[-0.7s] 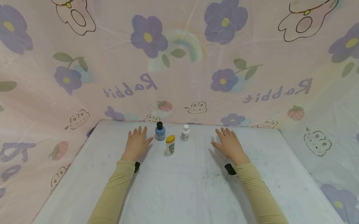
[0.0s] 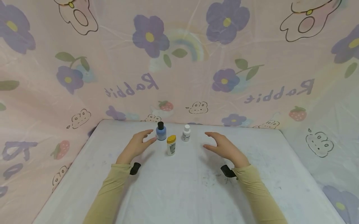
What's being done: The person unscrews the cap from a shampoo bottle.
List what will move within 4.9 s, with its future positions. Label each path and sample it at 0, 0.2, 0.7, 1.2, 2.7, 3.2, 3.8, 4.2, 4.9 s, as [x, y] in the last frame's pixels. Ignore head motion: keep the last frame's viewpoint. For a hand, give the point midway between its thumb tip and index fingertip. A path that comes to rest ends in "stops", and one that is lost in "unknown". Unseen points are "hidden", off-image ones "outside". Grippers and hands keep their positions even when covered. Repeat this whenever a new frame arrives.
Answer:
white shampoo bottle with green label: [172, 147] [172, 147] [172, 147] [171, 147] [186, 151] [190, 152] [191, 152] [191, 153] [192, 156]
yellow bottle cap: [172, 139] [172, 139] [172, 139] [171, 138] [188, 143] [194, 144] [196, 143] [197, 144] [197, 147]
left hand: [155, 135] [160, 136] [167, 142] [172, 145] [190, 147] [195, 150] [196, 150] [197, 151] [197, 157]
right hand: [206, 140] [200, 142] [187, 144] [179, 143] [191, 145] [195, 144] [197, 145] stops

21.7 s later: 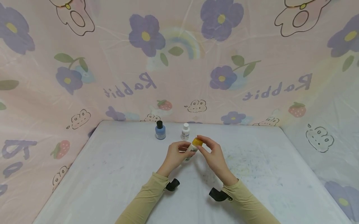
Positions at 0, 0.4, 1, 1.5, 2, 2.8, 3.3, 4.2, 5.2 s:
white shampoo bottle with green label: [191, 151] [190, 149] [190, 149] [189, 149] [190, 151] [191, 151] [191, 152] [189, 149] [199, 147]
yellow bottle cap: [197, 142] [195, 141] [195, 141] [195, 141] [197, 142] [198, 143] [198, 143] [206, 140] [223, 146]
left hand: [196, 150] [193, 148] [193, 148] [193, 148] [195, 149] [196, 151] [196, 151] [193, 148] [204, 143]
right hand: [199, 142] [203, 142] [201, 145] [199, 144] [198, 143] [198, 144] [199, 143] [207, 140] [223, 146]

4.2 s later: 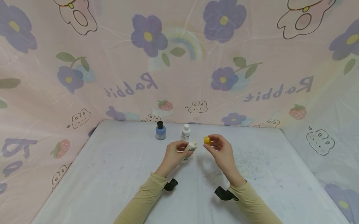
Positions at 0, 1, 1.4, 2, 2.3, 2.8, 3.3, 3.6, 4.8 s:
white shampoo bottle with green label: [190, 150] [200, 148] [207, 141] [208, 137] stops
yellow bottle cap: [207, 141] [224, 147] [222, 144] [218, 141] stops
left hand: [194, 149] [205, 144] [211, 138] [211, 134] [211, 133] [211, 133] [207, 138] [209, 149] [183, 148]
right hand: [208, 141] [224, 147] [222, 145] [219, 142] [219, 141] [218, 142] [224, 141] [227, 147] [203, 150]

